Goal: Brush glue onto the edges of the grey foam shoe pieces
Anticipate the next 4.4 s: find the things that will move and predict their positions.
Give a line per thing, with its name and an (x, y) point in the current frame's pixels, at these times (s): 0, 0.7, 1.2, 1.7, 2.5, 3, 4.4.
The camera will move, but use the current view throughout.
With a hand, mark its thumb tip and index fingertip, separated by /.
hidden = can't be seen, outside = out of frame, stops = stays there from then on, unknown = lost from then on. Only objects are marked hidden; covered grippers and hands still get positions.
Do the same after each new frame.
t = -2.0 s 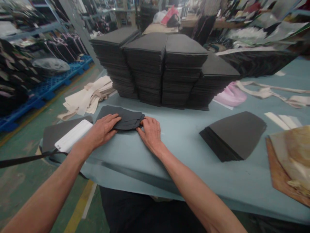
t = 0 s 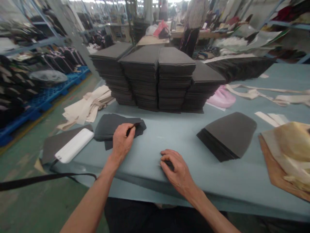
single dark tapered fabric piece: (119, 125) (149, 148) (159, 153) (160, 153) (153, 155) (165, 179) (177, 157)
left hand: (137, 128)/(137, 128) (170, 166)/(173, 163) (144, 158)/(142, 151) (141, 159)/(139, 151) (128, 172)/(124, 162) (150, 183)/(154, 189) (159, 150)/(153, 153)
right hand: (165, 162)/(163, 162) (172, 156)/(173, 151) (181, 158)/(179, 156) (186, 157)/(184, 153) (182, 159)/(182, 163) (192, 163)/(192, 166) (199, 157)/(207, 167)

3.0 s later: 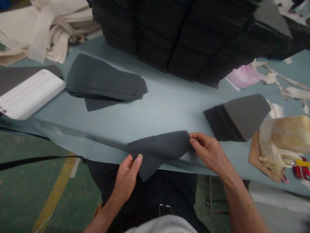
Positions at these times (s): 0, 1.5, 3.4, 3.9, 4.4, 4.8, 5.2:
single dark tapered fabric piece: (158, 150) (177, 131) (190, 122) stops
yellow-handled glue brush: (301, 163) (301, 163) outside outside outside outside outside
left hand: (142, 154)/(144, 157) (156, 120)/(148, 123) (264, 142)/(265, 125) (260, 140)/(248, 122) (260, 139)/(248, 122) (257, 138)/(247, 122) (256, 138)/(246, 123)
right hand: (189, 138)/(186, 140) (196, 133)/(201, 143) outside outside/(308, 160) outside outside outside

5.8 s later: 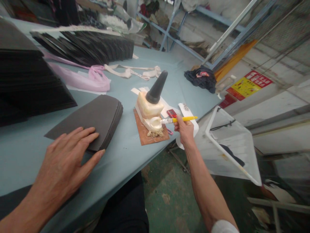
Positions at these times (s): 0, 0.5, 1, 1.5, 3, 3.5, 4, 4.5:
right hand: (175, 114)/(175, 121) (175, 114)/(175, 121) (173, 115)/(176, 122) (177, 119)/(178, 124) (174, 115)/(175, 123) (173, 113)/(174, 122) (178, 111)/(177, 122) (183, 109)/(183, 121)

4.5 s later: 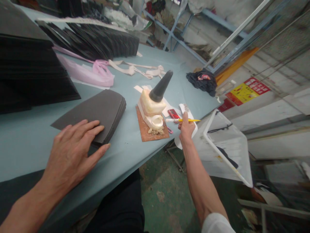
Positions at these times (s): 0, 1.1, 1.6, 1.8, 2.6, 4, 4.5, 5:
yellow-handled glue brush: (183, 120) (141, 131) (143, 116) (137, 125) (129, 138) (135, 146) (139, 140) (132, 141)
left hand: (104, 142)/(102, 128) (91, 131)/(98, 127) (90, 130)/(96, 126) (91, 132)/(97, 127) stops
right hand: (185, 109)/(183, 121) (144, 123)/(140, 129) (144, 109)/(141, 116) (140, 118)/(136, 124) (130, 129)/(131, 135) (136, 143)/(134, 148) (144, 134)/(142, 140) (135, 135)/(133, 139)

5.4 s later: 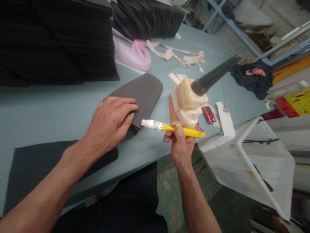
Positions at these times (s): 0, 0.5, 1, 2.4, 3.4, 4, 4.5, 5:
yellow-handled glue brush: (172, 129) (172, 133) (174, 131) (179, 107) (181, 90) (183, 80) (164, 83) (130, 86)
left hand: (135, 115)/(139, 111) (134, 114)/(138, 111) (134, 114)/(137, 109) (132, 115)/(136, 108) (131, 115)/(136, 108) (130, 115)/(136, 108) (135, 117)/(137, 110) (141, 120)/(139, 108)
right hand: (177, 123)/(170, 127) (177, 127)/(170, 132) (177, 123)/(170, 129) (179, 100)/(175, 106) (181, 82)/(175, 89) (183, 70)/(177, 79) (162, 71)/(161, 83) (119, 77)/(125, 86)

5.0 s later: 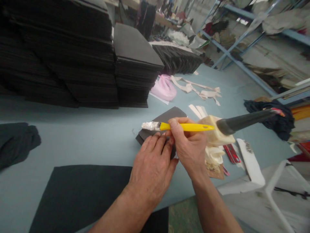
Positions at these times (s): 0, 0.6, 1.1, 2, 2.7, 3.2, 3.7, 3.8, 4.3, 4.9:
yellow-handled glue brush: (177, 127) (171, 132) (181, 125) (180, 124) (182, 121) (185, 115) (191, 109) (192, 107) (198, 103) (188, 112)
right hand: (170, 119)/(169, 124) (162, 124)/(163, 131) (170, 120)/(170, 123) (171, 117)/(171, 122) (173, 114)/(172, 119) (178, 108)/(176, 114) (185, 102)/(184, 108) (186, 101)/(185, 107) (193, 96)/(190, 103) (181, 104)/(179, 111)

